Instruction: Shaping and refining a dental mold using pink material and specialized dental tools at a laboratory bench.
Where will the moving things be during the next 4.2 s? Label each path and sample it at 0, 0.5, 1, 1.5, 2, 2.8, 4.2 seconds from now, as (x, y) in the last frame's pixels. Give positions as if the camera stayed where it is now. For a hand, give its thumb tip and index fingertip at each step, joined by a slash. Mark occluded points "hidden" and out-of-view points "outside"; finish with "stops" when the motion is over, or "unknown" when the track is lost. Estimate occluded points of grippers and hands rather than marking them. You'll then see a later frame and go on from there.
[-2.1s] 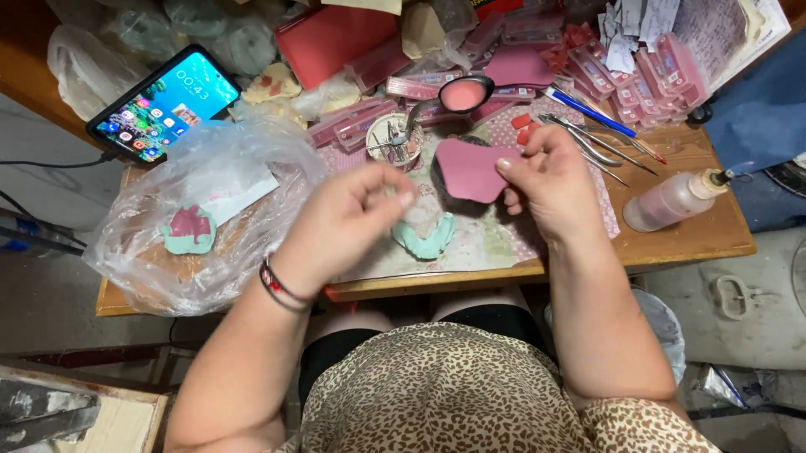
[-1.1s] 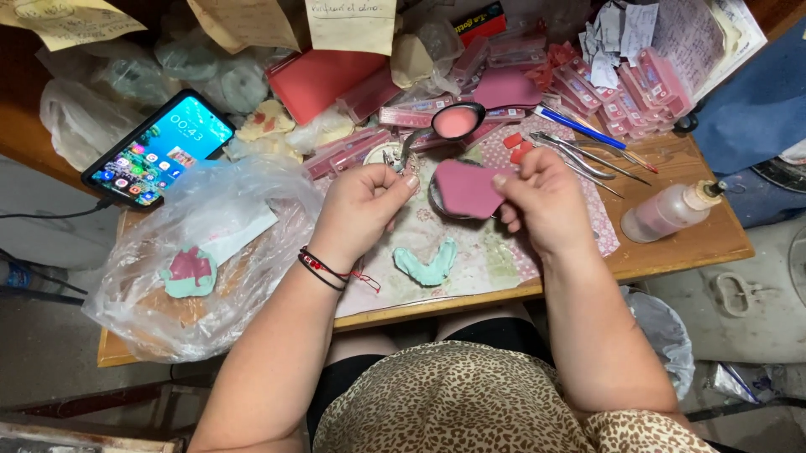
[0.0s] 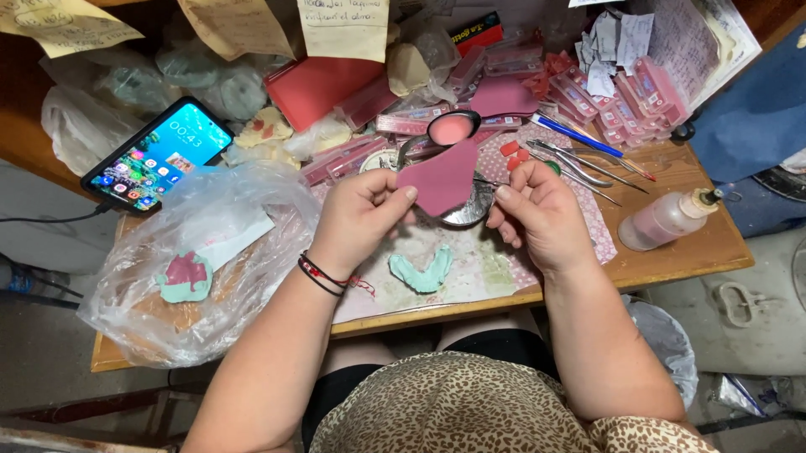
pink wax sheet: (442, 177) (459, 194) (460, 196) (488, 161) (459, 183) (441, 189) (461, 198)
left hand: (417, 194)/(418, 201) (427, 212)/(434, 209) (408, 194)/(404, 190) (400, 186)/(390, 187) (410, 188)/(398, 202) (412, 194)/(411, 216) (410, 190)/(405, 178)
right hand: (498, 190)/(513, 187) (502, 193)/(511, 187) (495, 194)/(516, 185) (525, 172)/(543, 168) (494, 189)/(514, 184) (509, 175)/(524, 178) (491, 191)/(510, 183)

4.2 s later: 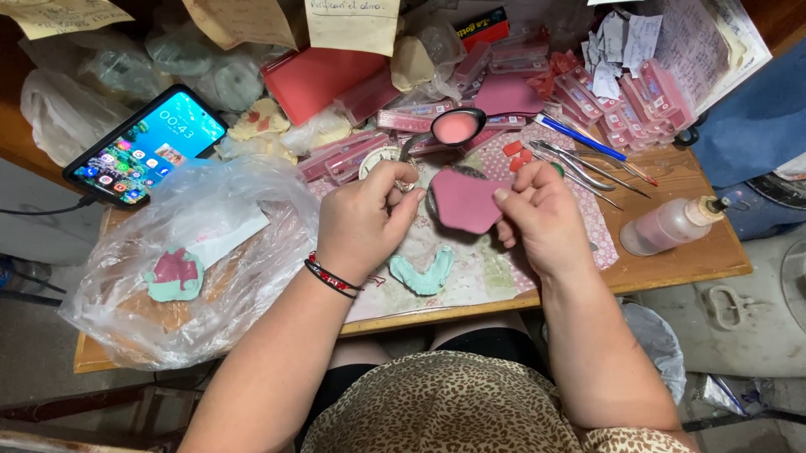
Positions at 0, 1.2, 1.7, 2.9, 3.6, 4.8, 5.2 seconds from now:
pink wax sheet: (467, 201) (442, 197) (455, 187) (463, 193) (451, 198) (469, 196) (465, 195)
left hand: (417, 193)/(412, 181) (407, 189)/(411, 200) (420, 196)/(422, 196) (412, 191)/(401, 185) (428, 203)/(429, 216) (418, 190)/(421, 177) (416, 189)/(417, 175)
right hand: (498, 195)/(518, 188) (507, 187)/(524, 184) (515, 186)/(523, 186) (492, 202)/(514, 195) (512, 185)/(531, 185) (499, 193)/(521, 184) (500, 194)/(523, 186)

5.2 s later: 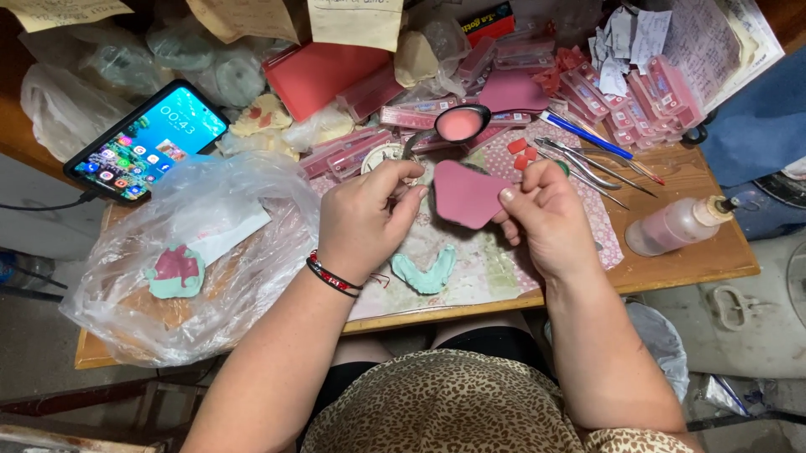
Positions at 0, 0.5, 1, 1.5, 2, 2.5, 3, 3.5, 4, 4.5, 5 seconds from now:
pink wax sheet: (469, 194) (455, 196) (438, 200) (458, 207) (480, 179) (499, 163) (478, 177) (438, 179) (459, 188) (484, 187) (496, 174)
left hand: (419, 188)/(420, 174) (415, 183)/(400, 179) (401, 189)/(413, 196) (429, 196)/(434, 192) (441, 218)/(431, 198) (417, 188)/(396, 187) (423, 190)/(402, 193) (408, 188)/(415, 202) (428, 200)/(432, 209) (429, 201)/(432, 189) (419, 192)/(412, 187)
right hand: (504, 193)/(527, 185) (490, 195)/(514, 187) (500, 191)/(520, 186) (507, 189)/(524, 187) (514, 188)/(532, 179) (527, 179)/(548, 173) (509, 191)/(529, 181) (506, 191)/(525, 183) (514, 185)/(526, 183) (521, 182)/(538, 177) (532, 177)/(554, 173)

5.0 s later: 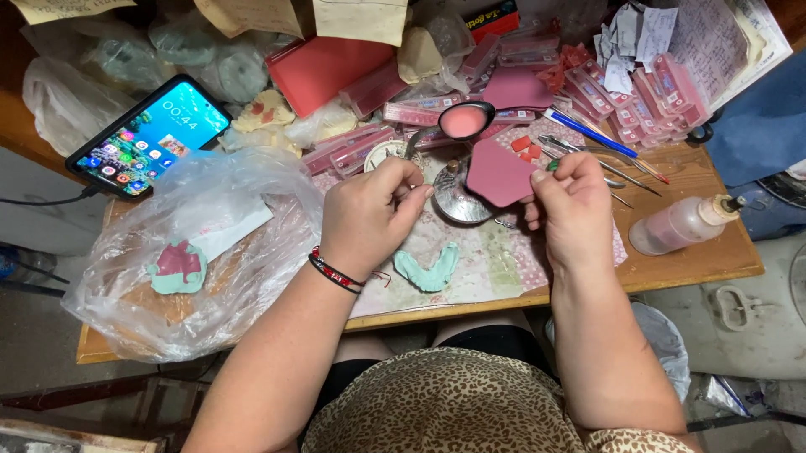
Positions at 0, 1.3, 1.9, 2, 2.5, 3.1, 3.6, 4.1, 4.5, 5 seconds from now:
pink wax sheet: (500, 172) (437, 189) (458, 180) (467, 181) (489, 171) (489, 174) (490, 168) (483, 176) (458, 196) (450, 174)
left hand: (423, 189)/(415, 184) (405, 174)/(412, 185) (423, 182)/(427, 179) (423, 188)/(430, 180) (436, 212)/(440, 192) (425, 189)/(414, 184) (423, 189)/(414, 183) (423, 191)/(413, 182) (436, 210)/(437, 203) (431, 197)/(430, 183)
right hand: (536, 175)/(558, 172) (510, 189)/(528, 183) (516, 187)/(523, 187) (519, 185)/(522, 187) (526, 181)/(548, 177) (524, 184)/(545, 180) (526, 181)/(545, 178) (521, 184)/(542, 182) (493, 204)/(516, 195) (512, 187)/(531, 183)

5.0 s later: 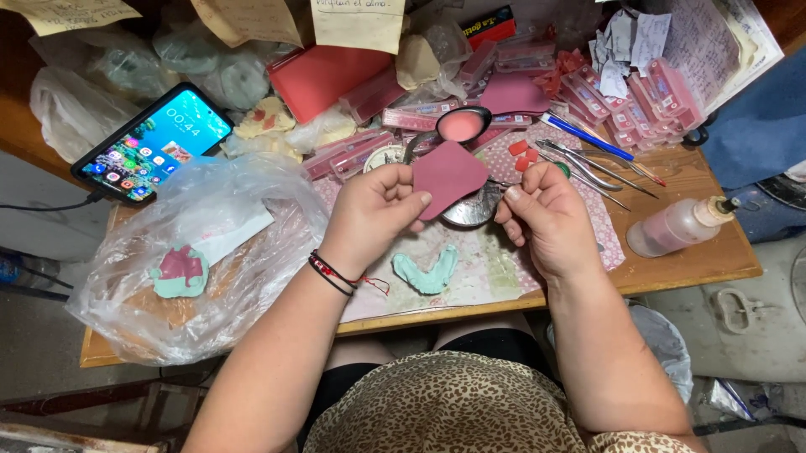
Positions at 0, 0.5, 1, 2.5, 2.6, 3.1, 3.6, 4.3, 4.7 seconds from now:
pink wax sheet: (447, 177) (467, 212) (462, 191) (451, 180) (455, 186) (499, 191) (462, 176) (472, 197) (478, 199)
left hand: (429, 200)/(428, 186) (430, 204)/(442, 198) (416, 190)/(423, 187) (415, 183)/(414, 191) (420, 189)/(419, 193) (461, 207)/(456, 211) (427, 188)/(423, 193) (434, 200)/(435, 203) (441, 203)/(438, 197)
right hand: (509, 190)/(528, 186) (502, 201)/(518, 189) (500, 187)/(520, 178) (490, 201)/(490, 201) (495, 207)/(494, 205) (548, 208)/(545, 211) (505, 194)/(506, 197) (519, 210)/(517, 216) (520, 203)/(529, 195)

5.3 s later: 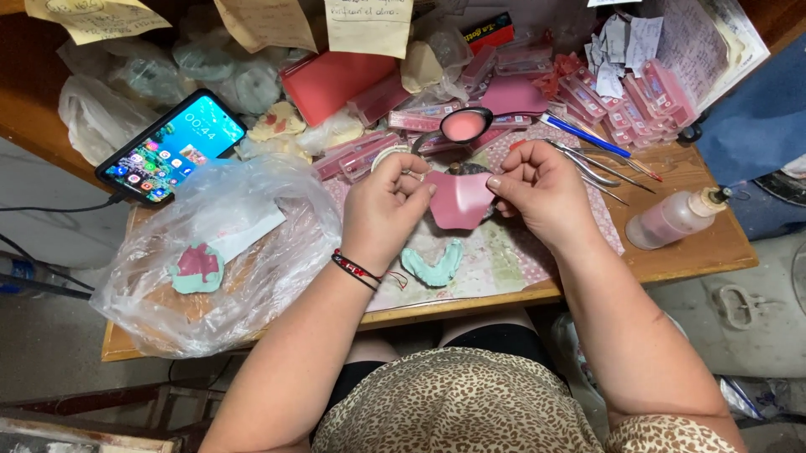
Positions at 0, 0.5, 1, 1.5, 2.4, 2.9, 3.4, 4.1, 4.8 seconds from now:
pink wax sheet: (460, 199) (472, 183) (494, 178) (460, 178) (454, 202) (483, 182) (492, 236) (436, 268) (433, 272)
left hand: (427, 189)/(426, 171) (436, 199)/(450, 187) (459, 198)/(459, 199) (425, 180)/(425, 185) (422, 180)/(414, 174) (444, 193)/(454, 177) (444, 238)/(443, 235) (407, 262)/(404, 256) (406, 262)/(403, 256)
right hand: (489, 181)/(505, 165) (509, 185)/(507, 178) (546, 180)/(540, 183) (500, 191)/(499, 191) (486, 183)/(515, 175) (516, 182)/(515, 174) (531, 221)/(546, 199) (456, 242)/(466, 231) (453, 251)/(457, 241)

